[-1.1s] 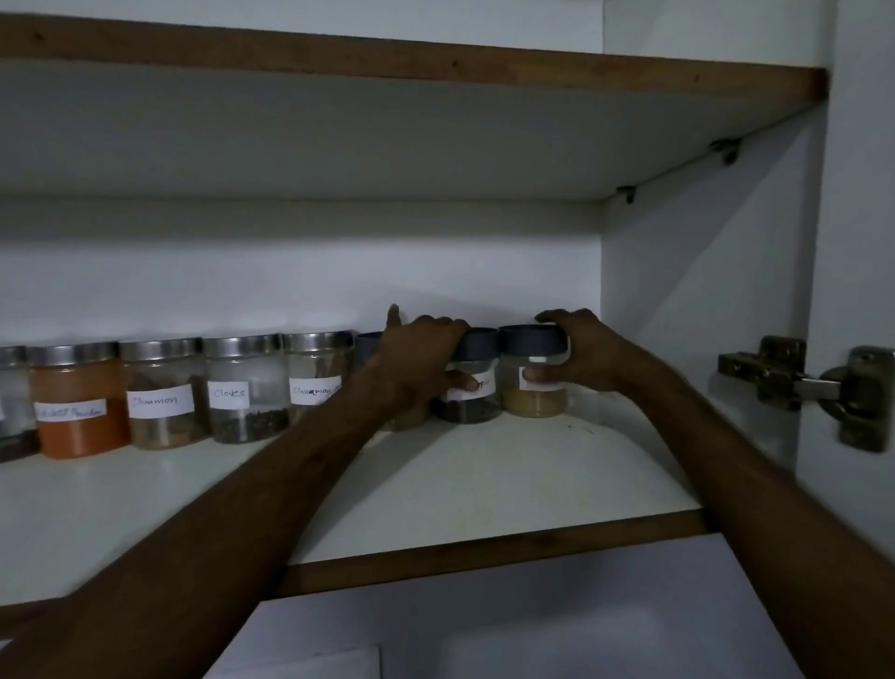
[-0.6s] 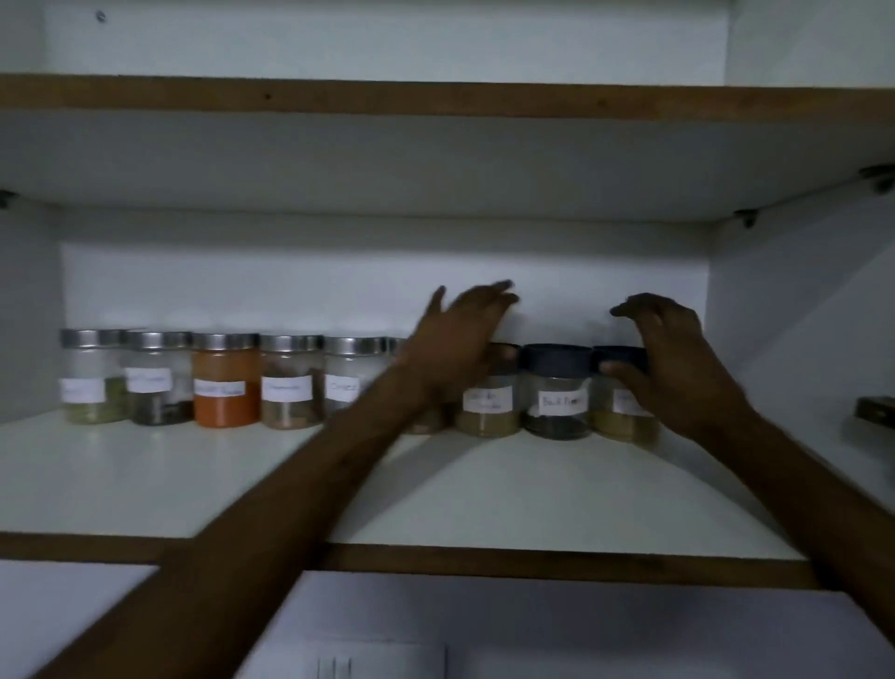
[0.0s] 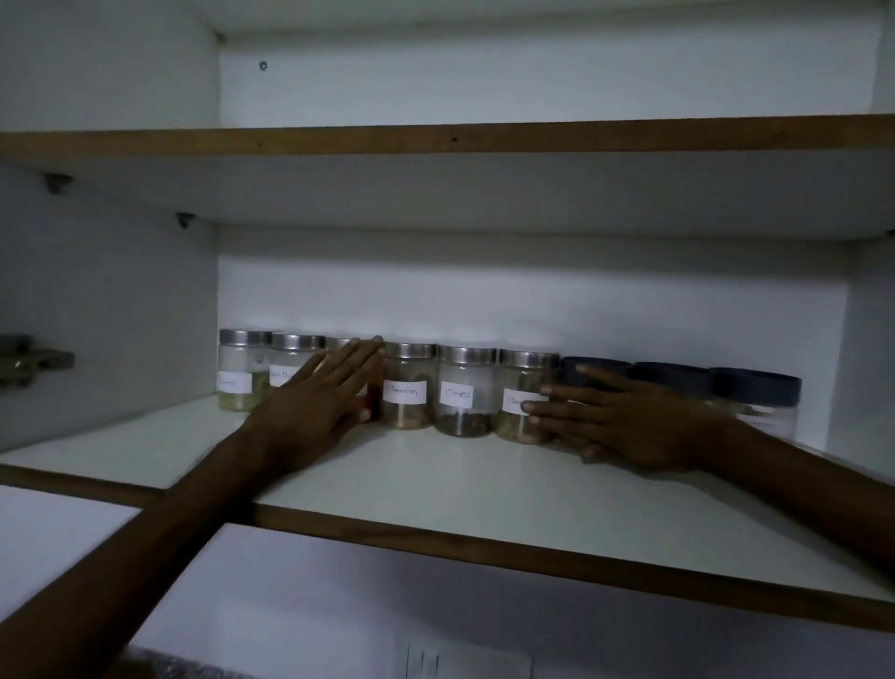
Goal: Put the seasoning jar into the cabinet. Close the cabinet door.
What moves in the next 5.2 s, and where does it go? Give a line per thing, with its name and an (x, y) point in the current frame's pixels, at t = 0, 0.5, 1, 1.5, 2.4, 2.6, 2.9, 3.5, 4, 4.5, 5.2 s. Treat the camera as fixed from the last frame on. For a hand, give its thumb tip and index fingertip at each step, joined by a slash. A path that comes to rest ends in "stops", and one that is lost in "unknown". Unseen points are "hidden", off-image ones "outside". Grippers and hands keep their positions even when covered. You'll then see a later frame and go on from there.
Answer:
wood-grain cabinet door with white scuff: hidden hidden hidden hidden hidden hidden hidden hidden outside (853, 149) (881, 137)
left hand: (368, 409)/(378, 348) (371, 409)/(385, 349) (384, 407)/(396, 346) (505, 472)/(500, 346) unknown
right hand: (578, 441)/(537, 405) (599, 445)/(561, 405) (551, 454)/(521, 405) (619, 478)/(651, 328) unknown

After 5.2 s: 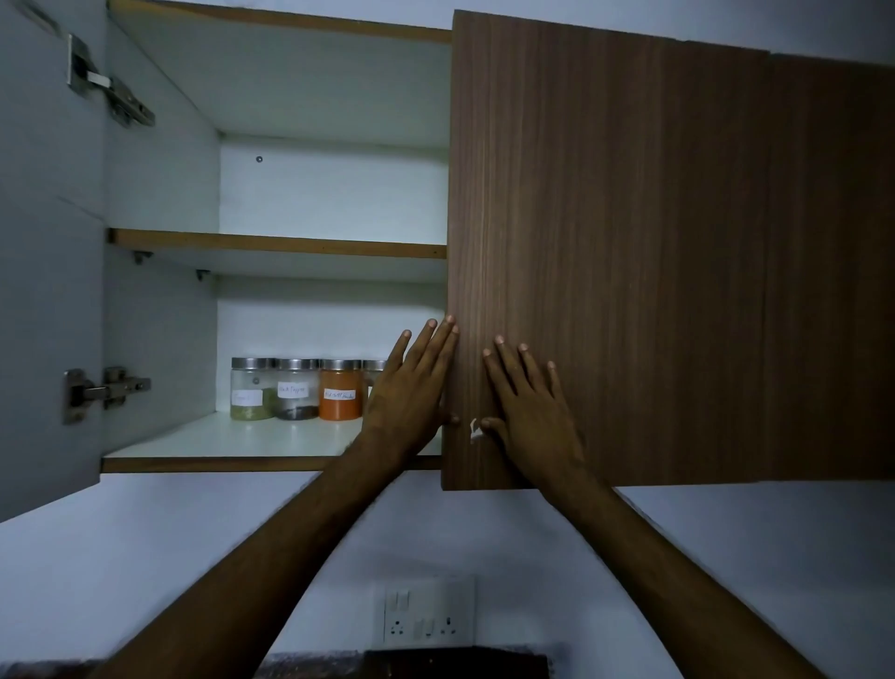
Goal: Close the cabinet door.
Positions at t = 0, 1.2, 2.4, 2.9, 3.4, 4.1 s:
plain wood-grain cabinet door: (50, 252) outside outside (211, 221) (269, 259) (265, 252)

